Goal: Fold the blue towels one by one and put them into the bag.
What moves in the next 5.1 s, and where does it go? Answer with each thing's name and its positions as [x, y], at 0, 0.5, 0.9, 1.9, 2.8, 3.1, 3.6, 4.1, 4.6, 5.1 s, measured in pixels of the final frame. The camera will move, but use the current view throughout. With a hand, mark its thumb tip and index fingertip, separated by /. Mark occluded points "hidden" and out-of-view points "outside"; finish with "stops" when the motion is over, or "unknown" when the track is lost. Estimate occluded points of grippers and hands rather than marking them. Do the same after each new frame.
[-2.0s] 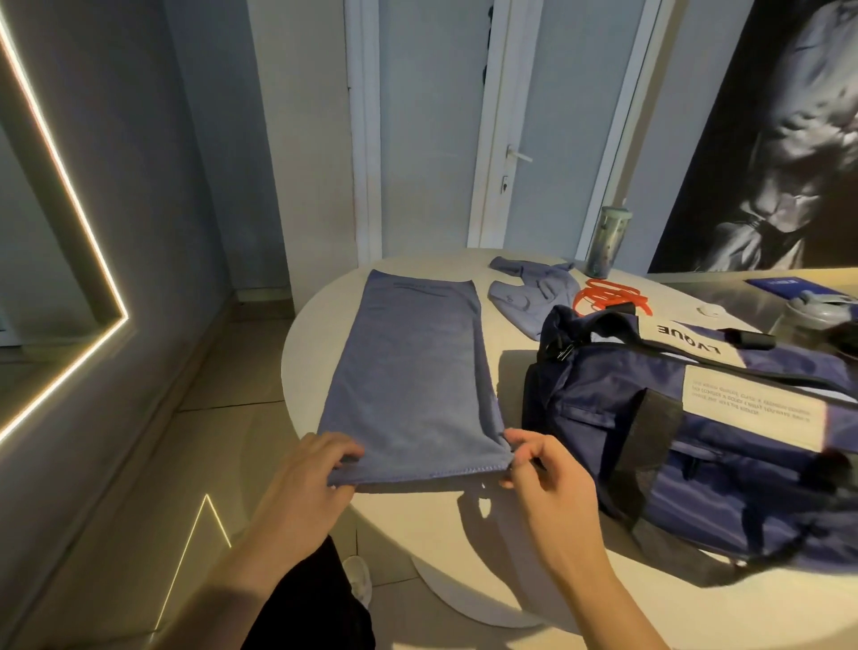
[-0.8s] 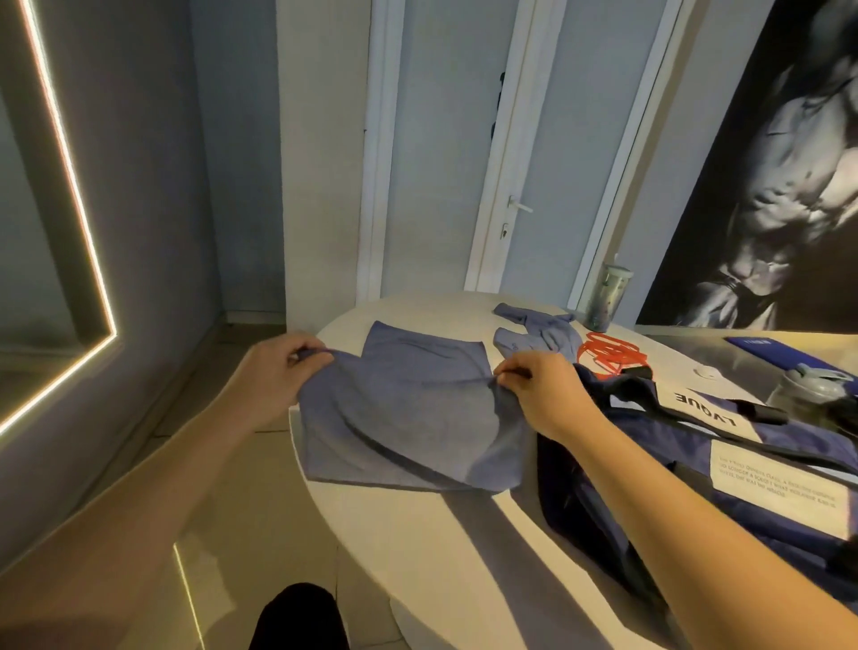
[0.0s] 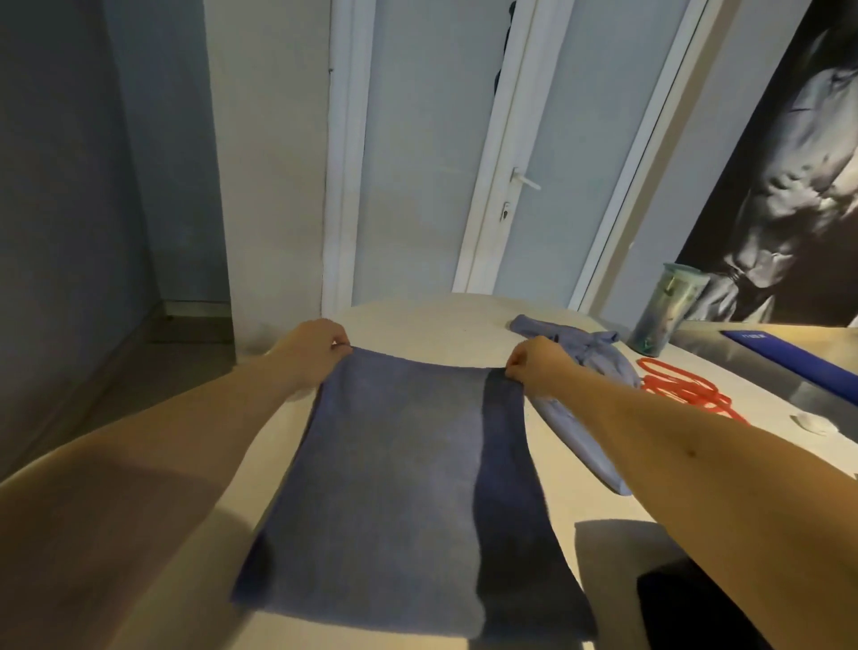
blue towel: [416, 482] [409, 480] [434, 402] [498, 467] [462, 408] [492, 359] outside outside outside outside
left hand: [346, 346]/[345, 352] [349, 336]/[343, 342] [318, 203]/[306, 210] [170, 62]/[152, 8] [280, 106]/[277, 123] [218, 163]/[253, 191] outside [288, 517]/[285, 531] [329, 517]/[310, 455] [366, 542]/[342, 473]
right hand: [507, 371]/[510, 374] [503, 374]/[506, 368] [623, 271]/[617, 269] outside/[828, 162] [713, 216]/[702, 217] [781, 287]/[756, 283] outside [545, 514]/[550, 499] [524, 465]/[529, 454] [458, 520]/[493, 470]

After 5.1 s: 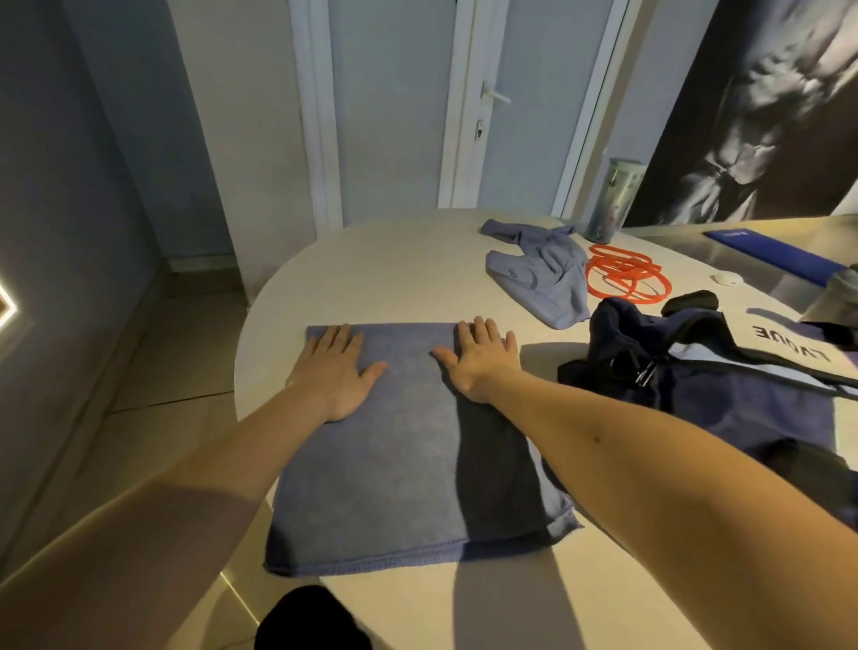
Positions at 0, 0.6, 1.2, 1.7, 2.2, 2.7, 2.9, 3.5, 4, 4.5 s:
blue towel: [413, 440] [415, 443] [437, 446] [439, 446] [441, 445] [415, 470] [397, 445] [402, 391] [404, 390] [399, 385]
left hand: [379, 359]/[357, 326] [457, 554]/[447, 520] [525, 540]/[517, 519] [542, 564]/[522, 538] [318, 560]/[335, 545] [242, 553]/[251, 534] [269, 401]/[271, 402] [318, 329]/[314, 332] [366, 387]/[344, 349] [444, 419]/[443, 391]
right hand: [438, 343]/[463, 317] [522, 538]/[523, 508] [569, 555]/[550, 508] [561, 543]/[554, 533] [559, 540]/[561, 541] [548, 536]/[561, 544] [530, 404]/[531, 406] [495, 347]/[501, 342] [441, 380]/[454, 358] [485, 359]/[485, 353]

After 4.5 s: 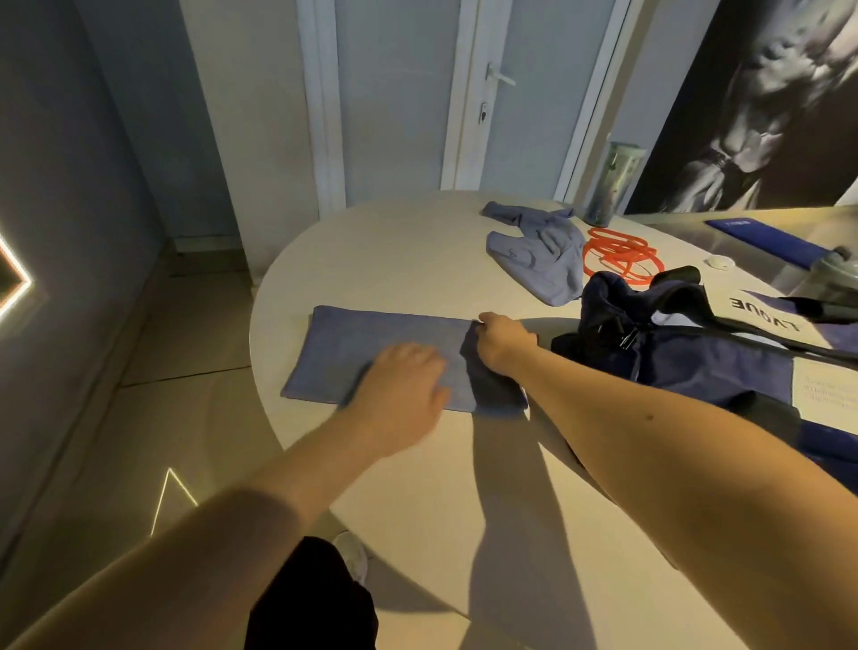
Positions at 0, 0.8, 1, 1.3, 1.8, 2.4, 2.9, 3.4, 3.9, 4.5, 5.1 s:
blue towel: [402, 351] [417, 444] [429, 470] [441, 467] [430, 433] [397, 394] [394, 405] [390, 403] [380, 428] [608, 314] outside
left hand: [444, 379]/[444, 356] outside/[438, 523] [411, 619]/[432, 562] [446, 583]/[440, 552] [395, 417]/[394, 408] [338, 349]/[340, 352] [373, 368]/[375, 359] [372, 385]/[363, 374] [395, 420]/[355, 411] [634, 304]/[604, 276] outside
right hand: [484, 329]/[483, 325] [515, 461]/[525, 443] [522, 508]/[524, 449] [565, 551]/[527, 463] [501, 407]/[487, 405] [417, 336]/[425, 320] [404, 356]/[399, 345] [417, 371]/[420, 347] [404, 421]/[455, 380] [694, 306]/[638, 280] outside

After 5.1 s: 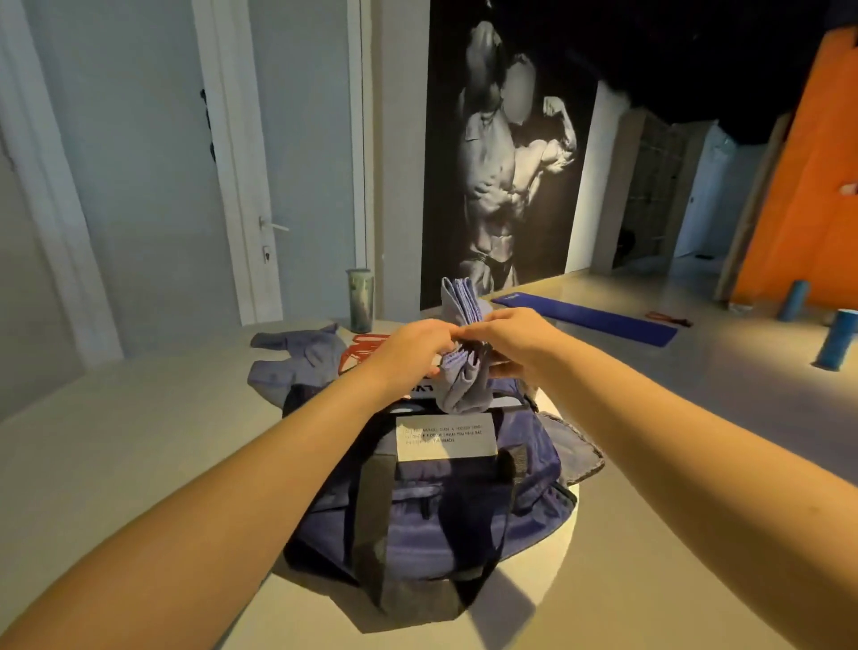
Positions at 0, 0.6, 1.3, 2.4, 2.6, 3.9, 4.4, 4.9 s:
blue towel: [464, 351] [477, 342] [488, 371] [461, 372] [486, 363] [461, 388] hidden hidden
left hand: [446, 345]/[465, 337] [478, 403]/[468, 405] [457, 411]/[443, 388] [444, 309]/[445, 307] [484, 368]/[484, 370] [457, 406]/[440, 399] [250, 388]/[247, 398] [278, 394]/[279, 383]
right hand: [456, 332]/[464, 340] [474, 350]/[482, 351] [499, 384]/[503, 378] [487, 367]/[487, 378] [509, 388]/[484, 368] [477, 382]/[479, 383] [313, 342]/[323, 352] [302, 405]/[311, 396]

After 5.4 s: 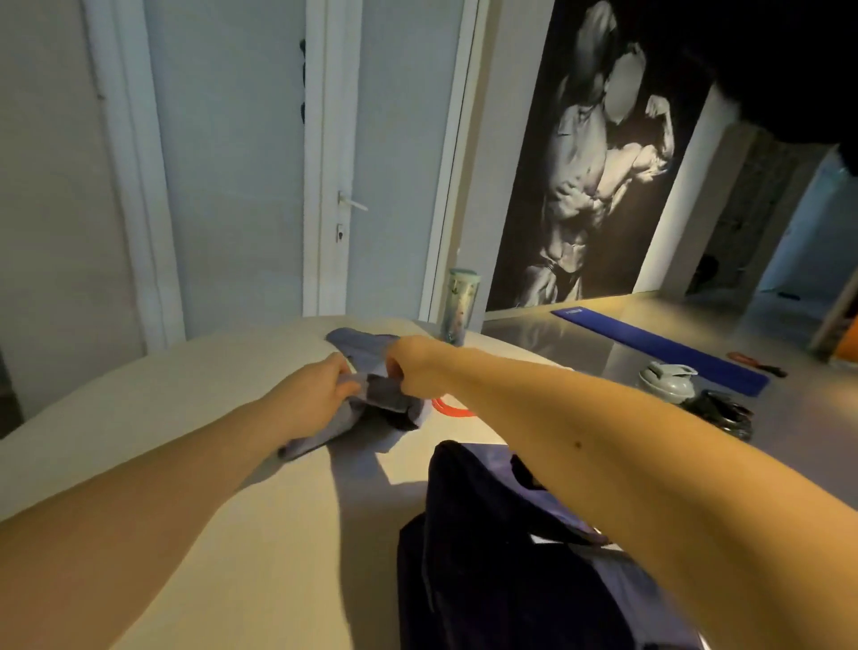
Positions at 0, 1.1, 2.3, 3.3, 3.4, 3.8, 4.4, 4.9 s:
blue towel: [365, 389] [63, 295] [56, 397] [216, 526] [217, 533] [194, 564] outside outside
right hand: [407, 381]/[397, 375] outside outside [296, 360]/[306, 357] [291, 370]/[316, 352] [276, 403]/[282, 395] outside outside

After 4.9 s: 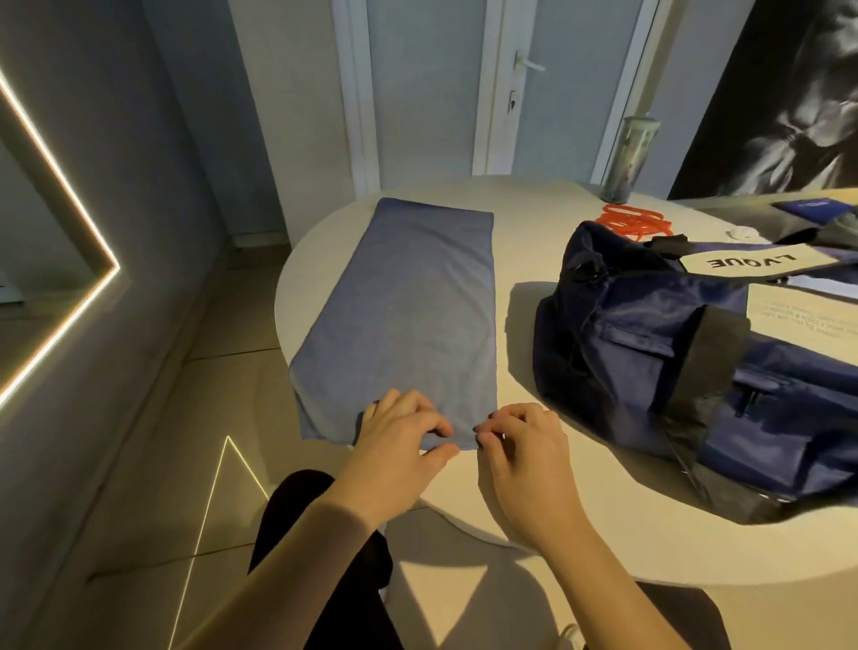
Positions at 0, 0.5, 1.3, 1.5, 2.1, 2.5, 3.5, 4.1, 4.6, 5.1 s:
blue towel: [409, 322] [414, 319] [408, 316] [402, 318] [381, 337] [402, 298] [415, 304] [383, 153] [393, 144] [387, 158]
left hand: [461, 439]/[452, 430] [459, 418]/[456, 420] [274, 423]/[289, 398] [263, 408]/[274, 402] [275, 300]/[277, 304] [327, 198]/[326, 205] [365, 219]/[363, 219] [279, 22]/[272, 26] outside outside
right hand: [490, 434]/[475, 433] [474, 447]/[473, 414] [493, 425]/[474, 418] [496, 424]/[478, 423] [481, 313]/[472, 314] [479, 207]/[476, 215] [472, 231]/[474, 228] [489, 33]/[489, 35] outside outside

